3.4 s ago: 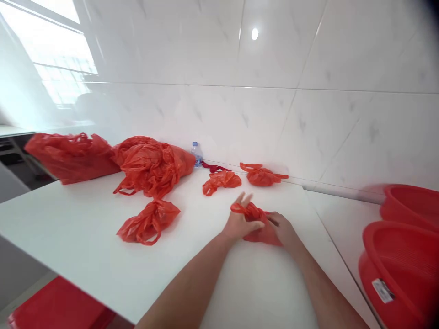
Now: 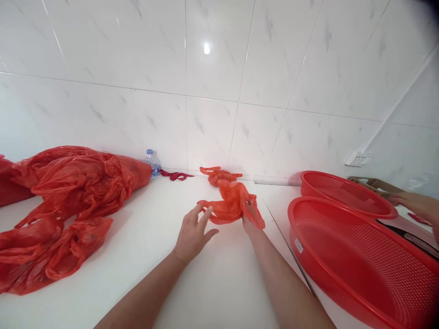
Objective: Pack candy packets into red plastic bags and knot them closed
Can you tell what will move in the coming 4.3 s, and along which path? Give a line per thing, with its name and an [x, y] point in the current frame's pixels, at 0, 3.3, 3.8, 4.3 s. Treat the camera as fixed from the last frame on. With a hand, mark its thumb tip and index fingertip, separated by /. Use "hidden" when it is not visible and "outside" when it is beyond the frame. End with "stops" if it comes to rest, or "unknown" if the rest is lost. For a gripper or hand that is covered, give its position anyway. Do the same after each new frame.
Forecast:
red plastic bag with loop handles: [232, 203] [212, 231] [221, 232] [228, 239]
left hand: [214, 228]/[210, 209] [203, 226]/[205, 213] unknown
right hand: [240, 197]/[239, 199] [234, 236]/[240, 231] [251, 241]/[246, 236] [299, 263]/[286, 245]

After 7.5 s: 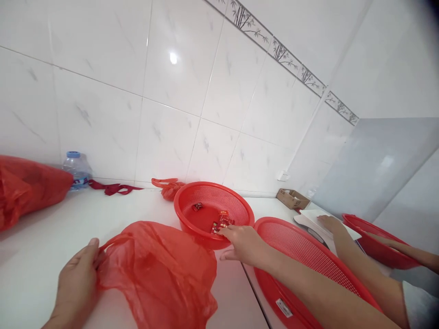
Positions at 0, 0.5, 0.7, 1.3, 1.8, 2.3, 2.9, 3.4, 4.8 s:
red plastic bag with loop handles: hidden hidden hidden [159, 273] [161, 269] [170, 282] [165, 275] [157, 278] [150, 249]
red plastic colander basket: [213, 212] [215, 214] [215, 214] [215, 214] [215, 214] [215, 214] [215, 214] [215, 214] [242, 235]
red colander basket with white label: [309, 267] [316, 276] [307, 255] [276, 209] stops
handful of red candy packets: [223, 222] [223, 222] [223, 222] [223, 222] [223, 222] [223, 222] [223, 222] [223, 222] [235, 255]
small dark candy packet: [198, 207] [198, 207] [198, 207] [198, 207] [198, 207] [198, 207] [198, 207] [198, 207] [217, 226]
right hand: [222, 256]/[220, 237] [306, 311]/[296, 295] [294, 274]/[292, 275] [240, 224]/[239, 212] [206, 275]/[210, 247] [207, 264]/[199, 258] [184, 292]/[176, 263] [186, 268]/[180, 255] [255, 290]/[239, 282]

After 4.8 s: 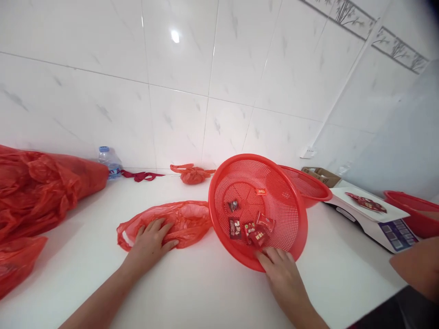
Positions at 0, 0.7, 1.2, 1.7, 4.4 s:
red plastic colander basket: [257, 212] [271, 223] stops
handful of red candy packets: [252, 230] [271, 238] hidden hidden [177, 226]
left hand: [174, 238]/[173, 224] [142, 217]/[129, 206] [142, 218]/[137, 212] [144, 221]/[144, 215] [149, 221]/[146, 222]
right hand: [272, 261]/[256, 254] [282, 244]/[275, 225] unknown

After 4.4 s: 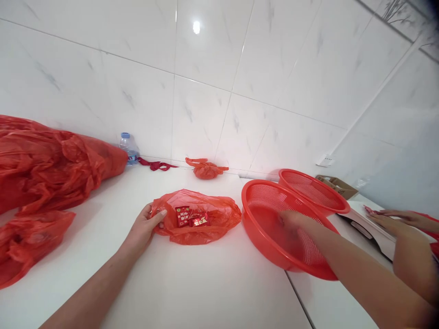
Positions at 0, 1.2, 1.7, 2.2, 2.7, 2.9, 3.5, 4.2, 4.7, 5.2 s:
red plastic bag with loop handles: [197, 218] [196, 219] [198, 218] [197, 220] [203, 207] [207, 202] [213, 228] [209, 206] [203, 204] [206, 214]
red plastic colander basket: [289, 228] [289, 228] [333, 258] [317, 236] stops
left hand: [168, 210]/[164, 210] [168, 213]/[165, 210] [169, 213]/[165, 211] [167, 214]/[161, 206] [189, 155]/[178, 135] [195, 137]/[192, 113] [160, 189]/[151, 166] [182, 197]/[185, 196] [178, 201]/[180, 199] [191, 206]/[194, 205]
right hand: [284, 208]/[288, 212] [241, 231]/[232, 220] [323, 305]/[311, 273] [240, 246]/[247, 223] [249, 187]/[247, 191] [261, 177]/[262, 182] [247, 209]/[262, 189] [242, 197]/[238, 196] [234, 202]/[225, 196] [230, 205]/[225, 203]

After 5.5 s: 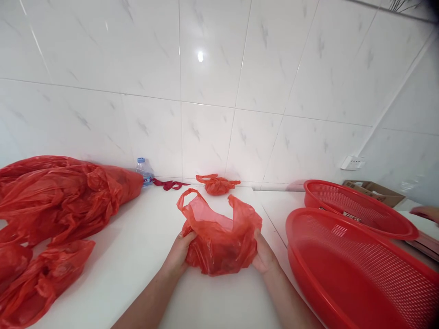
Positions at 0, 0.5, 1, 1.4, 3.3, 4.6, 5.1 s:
red plastic bag with loop handles: [220, 239] [223, 248] [222, 255] [220, 255] [227, 264] [228, 267] [230, 261]
left hand: [201, 230]/[202, 228] [203, 233]/[210, 232] [205, 232]/[211, 229] [201, 231]/[210, 227] [225, 246]/[231, 240] [227, 247]/[235, 240] [218, 252]/[233, 248]
right hand: [251, 230]/[238, 224] [249, 222]/[244, 226] [245, 228]/[239, 234] [241, 232]/[247, 243] [232, 230]/[231, 239] [230, 244]/[227, 242] [239, 236]/[231, 230]

